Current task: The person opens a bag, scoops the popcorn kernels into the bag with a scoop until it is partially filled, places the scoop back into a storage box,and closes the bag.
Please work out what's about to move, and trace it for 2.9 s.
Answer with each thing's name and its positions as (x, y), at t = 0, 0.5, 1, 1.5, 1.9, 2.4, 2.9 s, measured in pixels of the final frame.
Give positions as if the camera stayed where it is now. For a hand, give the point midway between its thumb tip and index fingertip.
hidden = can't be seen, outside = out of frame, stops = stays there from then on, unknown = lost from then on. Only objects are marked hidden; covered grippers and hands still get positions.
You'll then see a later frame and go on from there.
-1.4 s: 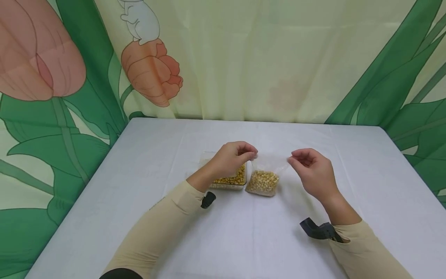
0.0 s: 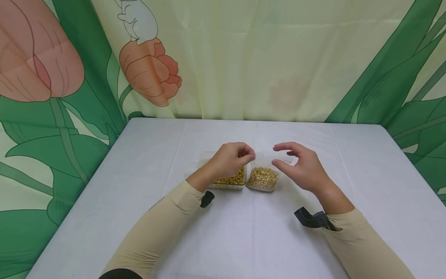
right hand: (277, 155) (260, 154) (261, 156) (271, 160) (284, 161) (292, 160) (288, 157)

